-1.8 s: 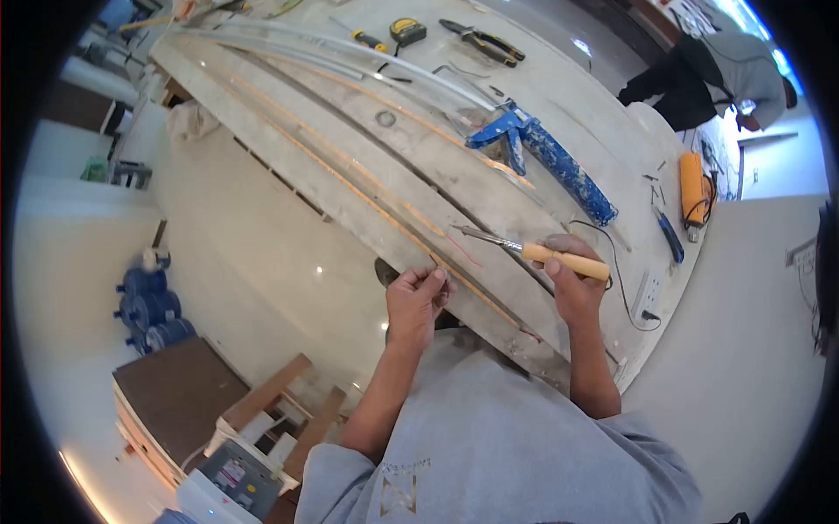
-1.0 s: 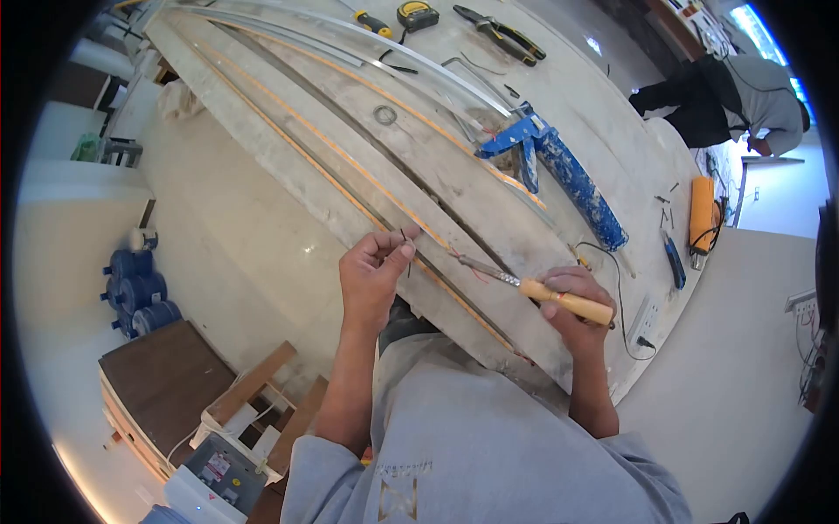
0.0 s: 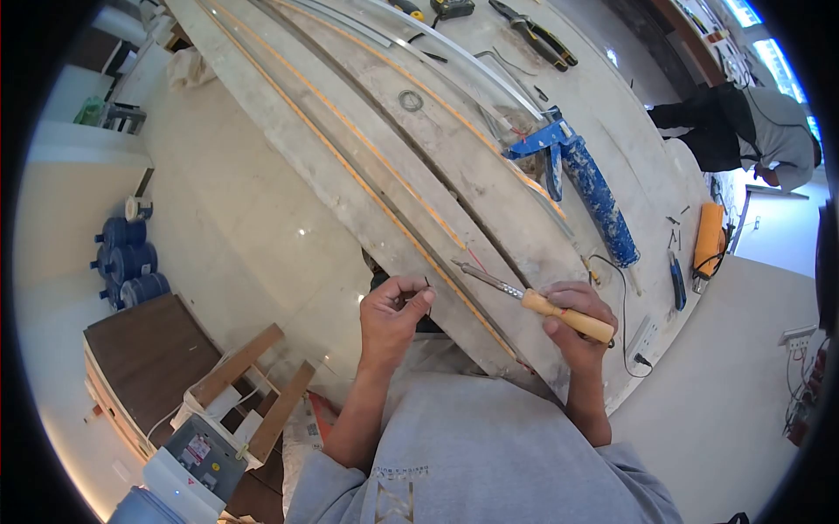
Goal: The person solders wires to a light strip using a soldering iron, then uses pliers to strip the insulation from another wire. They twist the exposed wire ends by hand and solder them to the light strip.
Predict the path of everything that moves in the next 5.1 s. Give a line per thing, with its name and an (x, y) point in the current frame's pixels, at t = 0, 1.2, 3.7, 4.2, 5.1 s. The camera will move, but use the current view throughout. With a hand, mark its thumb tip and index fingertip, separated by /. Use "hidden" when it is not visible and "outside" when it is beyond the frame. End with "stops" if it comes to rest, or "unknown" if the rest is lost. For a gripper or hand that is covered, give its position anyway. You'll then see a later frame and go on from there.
short black wire: (429, 293) (461, 283) (472, 273) stops
left hand: (433, 290)/(428, 283) (463, 280)/(460, 279) (473, 265)/(469, 267) stops

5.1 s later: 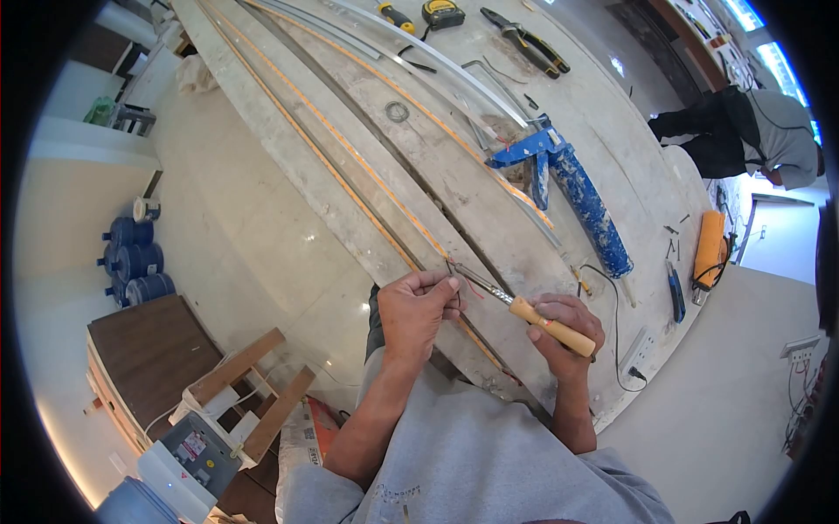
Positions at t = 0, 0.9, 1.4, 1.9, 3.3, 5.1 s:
right hand: (529, 324)/(541, 305) (531, 328)/(545, 306) (527, 326)/(541, 306) (526, 328)/(538, 312) (527, 332)/(531, 325) (524, 331)/(532, 320)

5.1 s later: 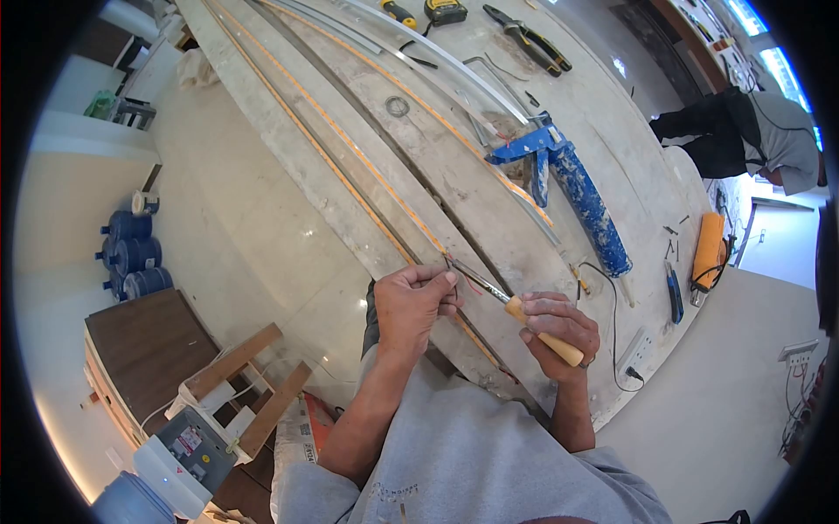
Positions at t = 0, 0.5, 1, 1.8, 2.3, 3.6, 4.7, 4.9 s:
wooden-handled soldering iron: (514, 307) (514, 307) (527, 310) (548, 315) (591, 351) (574, 359) stops
left hand: (451, 268)/(449, 270) (451, 268)/(450, 270) (451, 268)/(450, 269) (450, 270)/(449, 270) (452, 270)/(449, 270) (457, 270)/(451, 267) (454, 301)/(451, 303) (422, 304)/(419, 296)

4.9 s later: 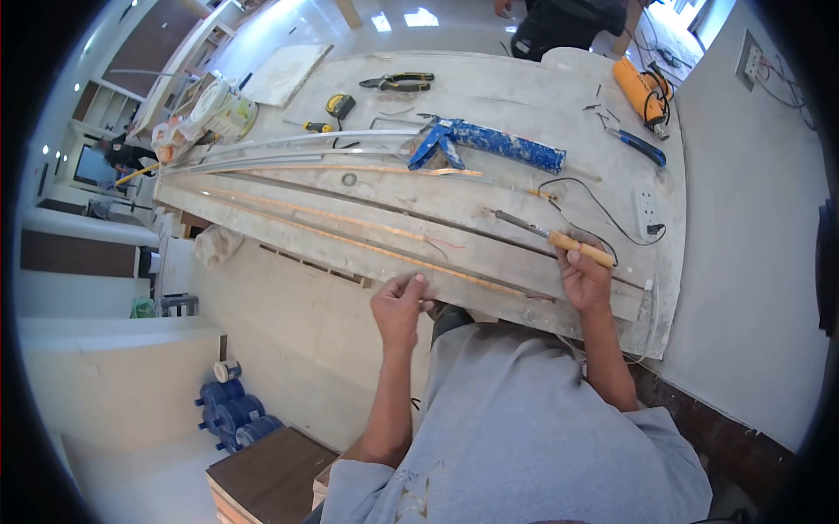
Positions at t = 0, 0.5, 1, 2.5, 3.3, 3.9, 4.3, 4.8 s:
wooden-handled soldering iron: (554, 237) (555, 245) (529, 287) (533, 296) (502, 250) (547, 280) (609, 313) (481, 279)
short black wire: (439, 250) (439, 250) (443, 252) (355, 155) (320, 85) (380, 172) (441, 243) (425, 265)
orange LED strip with red lead: (320, 212) (320, 212) (303, 203) (213, 161) (178, 154) (229, 173) (292, 198) (293, 209)
left hand: (419, 271)/(419, 271) (393, 239)/(401, 221) (394, 233)/(401, 220) (270, 159)/(271, 143) (240, 121)/(248, 110) (299, 173)/(300, 162) (383, 222)/(390, 212) (373, 242)/(384, 233)
right hand: (573, 253)/(574, 231) (591, 254)/(583, 245) (568, 306)/(558, 284) (567, 329)/(557, 305) (546, 288)/(537, 266) (576, 322)/(577, 306) (639, 351)/(635, 329) (505, 298)/(514, 284)

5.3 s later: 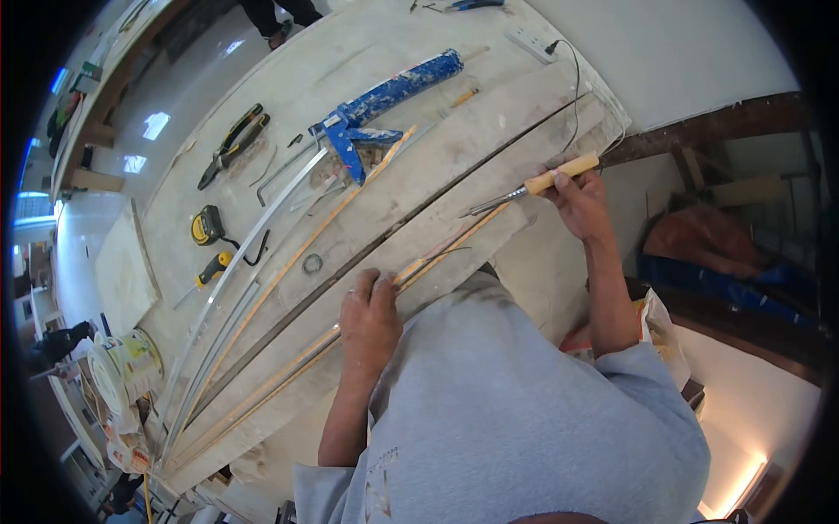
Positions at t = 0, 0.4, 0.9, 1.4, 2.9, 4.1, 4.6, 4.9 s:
wooden-handled soldering iron: (531, 186) (532, 173) (491, 135) (461, 127) (477, 165) stops
short black wire: (451, 250) (416, 255) (410, 262) (410, 264) (407, 261) hidden (405, 263) (404, 263)
orange LED strip with red lead: (308, 355) (290, 350) (300, 343) (308, 337) stops
left hand: (393, 291)/(394, 275) (360, 294)/(360, 278) (380, 306)/(370, 291) (415, 272)/(427, 261) (415, 255)/(427, 256) unknown
right hand: (560, 170)/(551, 160) (562, 156)/(554, 146) (513, 100)/(493, 98) (473, 96)/(456, 97) (493, 141)/(471, 132) (491, 137)/(467, 130) stops

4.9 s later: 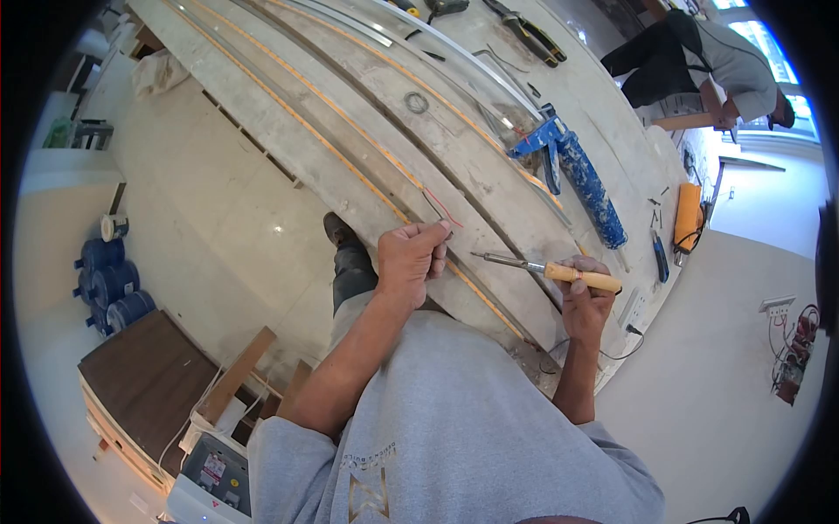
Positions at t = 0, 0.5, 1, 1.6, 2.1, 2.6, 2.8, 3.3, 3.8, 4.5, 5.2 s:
wooden-handled soldering iron: (549, 270) (556, 259) (554, 254) (554, 261) (553, 259) (554, 257) (554, 257) (558, 256) (505, 200) (505, 203) (504, 209)
right hand: (582, 280)/(579, 259) (587, 270)/(586, 248) (588, 256)/(584, 237) (587, 263)/(581, 247) (585, 263)/(580, 247) (587, 261)/(581, 245) (586, 261)/(580, 245) (588, 258)/(583, 242) (543, 205)/(540, 185) (540, 212)/(540, 189) (532, 226)/(539, 203)

